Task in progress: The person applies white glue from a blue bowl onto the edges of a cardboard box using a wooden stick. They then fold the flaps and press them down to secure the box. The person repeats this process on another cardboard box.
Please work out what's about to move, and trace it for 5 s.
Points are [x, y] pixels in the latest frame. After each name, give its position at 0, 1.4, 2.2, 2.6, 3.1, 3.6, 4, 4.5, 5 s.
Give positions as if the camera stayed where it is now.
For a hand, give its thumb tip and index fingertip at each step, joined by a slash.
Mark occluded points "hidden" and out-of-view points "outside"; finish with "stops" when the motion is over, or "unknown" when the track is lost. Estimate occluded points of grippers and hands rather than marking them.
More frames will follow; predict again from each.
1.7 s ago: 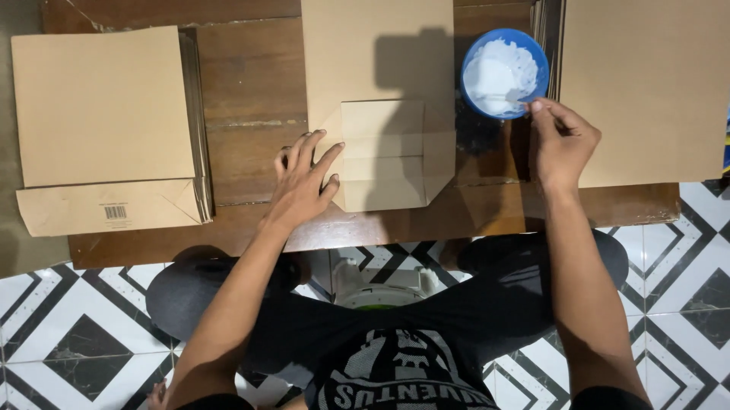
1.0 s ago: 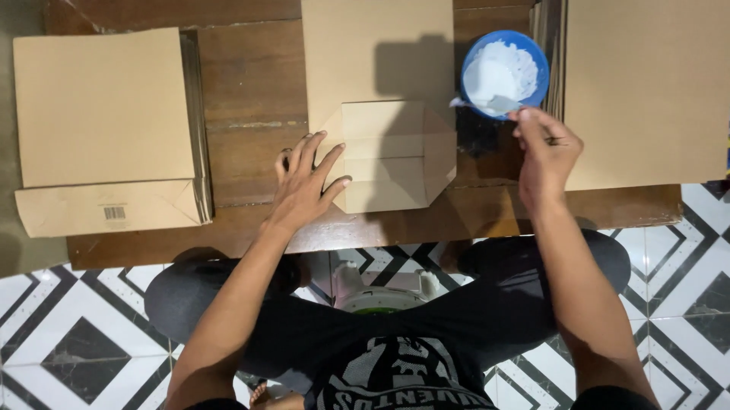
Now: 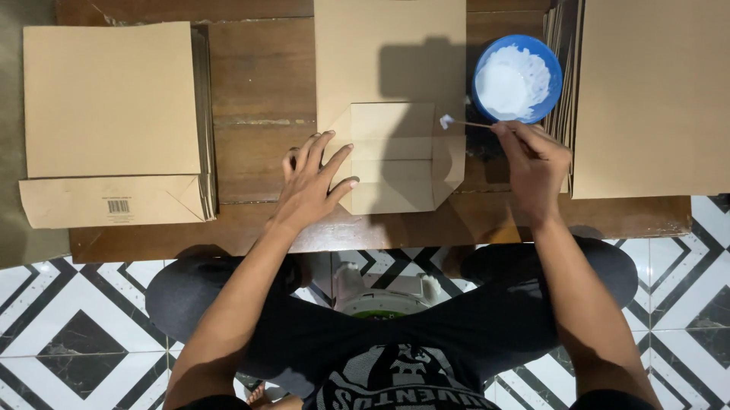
thin wooden glue stick: [477, 124] [362, 129] [360, 133] [350, 145] [350, 143] [365, 127] [360, 137] [367, 135] [357, 154]
left hand: [355, 183]/[351, 149] [331, 166]/[320, 142] [328, 166]/[317, 138] [329, 166]/[316, 135] [329, 167]/[315, 132] [330, 168]/[312, 130] [329, 169]/[312, 130] [329, 169]/[312, 130] [330, 169]/[310, 124]
right hand: [495, 127]/[494, 126] [379, 136]/[375, 127] [375, 153]/[369, 146] [364, 160]/[358, 157] [358, 160]/[354, 160] [375, 144]/[372, 142] [371, 151]/[366, 150] [377, 147]/[373, 145] [367, 157]/[362, 156]

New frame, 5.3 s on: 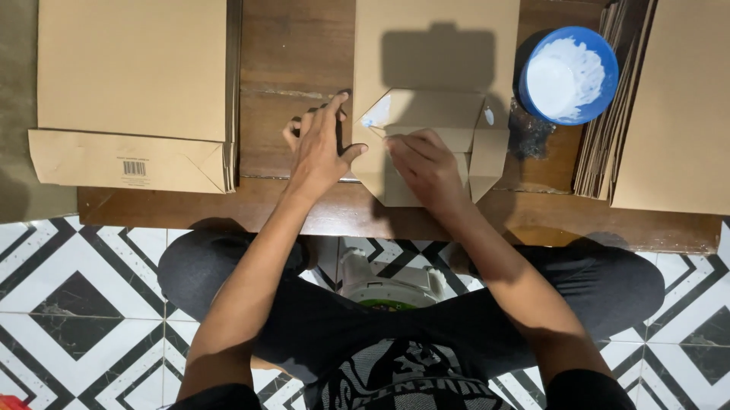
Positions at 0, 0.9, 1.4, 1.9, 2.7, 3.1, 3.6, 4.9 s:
thin wooden glue stick: [384, 137] [540, 118] [527, 109] [512, 120] [512, 102] [512, 119] [521, 123] [529, 119]
left hand: [363, 152]/[343, 97] [361, 144]/[353, 102] [424, 169]/[433, 153] [434, 176]/[435, 157] [437, 177]/[438, 156] [431, 178]/[435, 158] stops
right hand: [390, 143]/[385, 140] [572, 114]/[568, 116] [541, 111]/[543, 107] [521, 116]/[523, 108] [520, 104]/[519, 95] [521, 113]/[521, 109] [532, 116]/[533, 111] [542, 114]/[542, 108]

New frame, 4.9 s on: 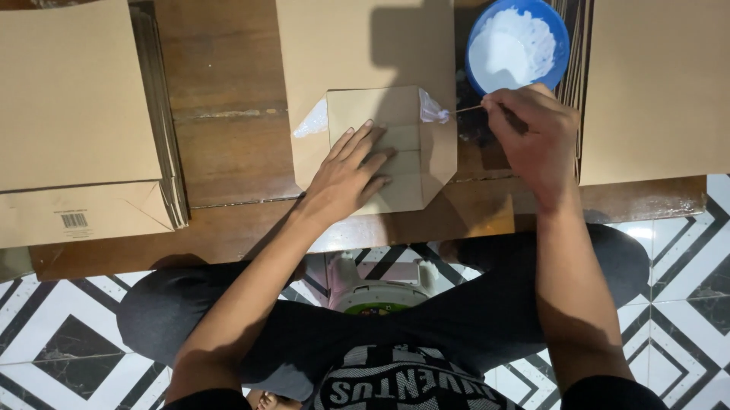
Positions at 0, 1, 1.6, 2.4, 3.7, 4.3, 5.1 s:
thin wooden glue stick: [471, 108] [478, 111] [481, 110] [453, 115] [337, 98] [347, 92] [320, 127]
right hand: [484, 101]/[481, 95] [490, 101]/[491, 97] [493, 101]/[494, 97] [462, 106]/[460, 98] [352, 97]/[346, 90] [355, 98]/[351, 91] [324, 135]/[323, 131]

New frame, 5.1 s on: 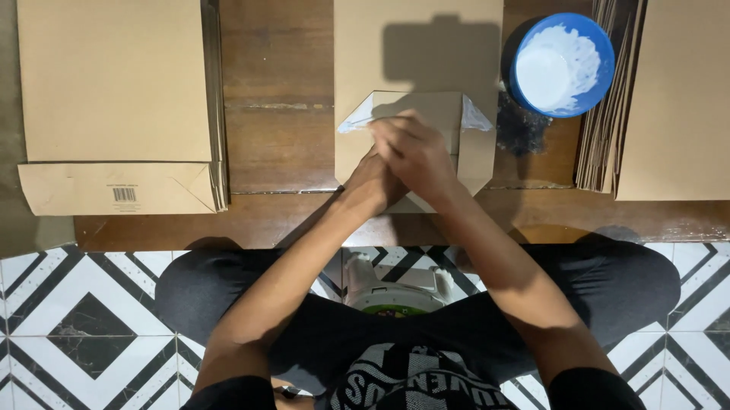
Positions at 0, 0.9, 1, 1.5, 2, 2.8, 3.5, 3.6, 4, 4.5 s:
thin wooden glue stick: [368, 123] [589, 46] [612, 50] [595, 81] [591, 99] stops
left hand: [412, 176]/[409, 153] [423, 172]/[429, 156] [414, 163]/[426, 157] [347, 156]/[341, 103] [338, 157]/[338, 108] [337, 157]/[341, 123] [352, 167]/[356, 157] [369, 182]/[372, 166] [387, 186]/[378, 158] [378, 175]/[375, 157]
right hand: [372, 130]/[372, 127] [602, 54]/[591, 49] [639, 51]/[632, 41] [605, 76]/[618, 54] [582, 112]/[573, 93] [481, 161]/[482, 111] [479, 160]/[473, 148] [478, 159]/[475, 150] [395, 115]/[391, 115] [413, 107]/[420, 129]

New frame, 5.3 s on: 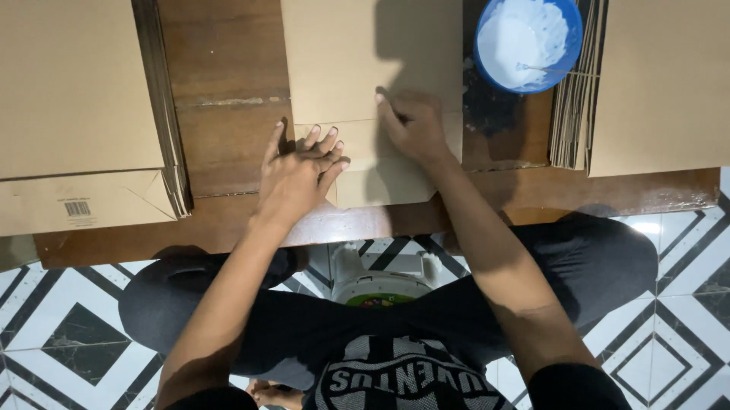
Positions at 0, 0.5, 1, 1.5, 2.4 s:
left hand: [345, 167]/[341, 153] [343, 167]/[345, 153] [335, 160]/[332, 147] [336, 160]/[334, 149] [369, 143]/[364, 141]
right hand: [391, 100]/[394, 122] [417, 85]/[419, 115] [450, 143]/[442, 147] [434, 158]/[426, 144] [399, 91]/[419, 125]

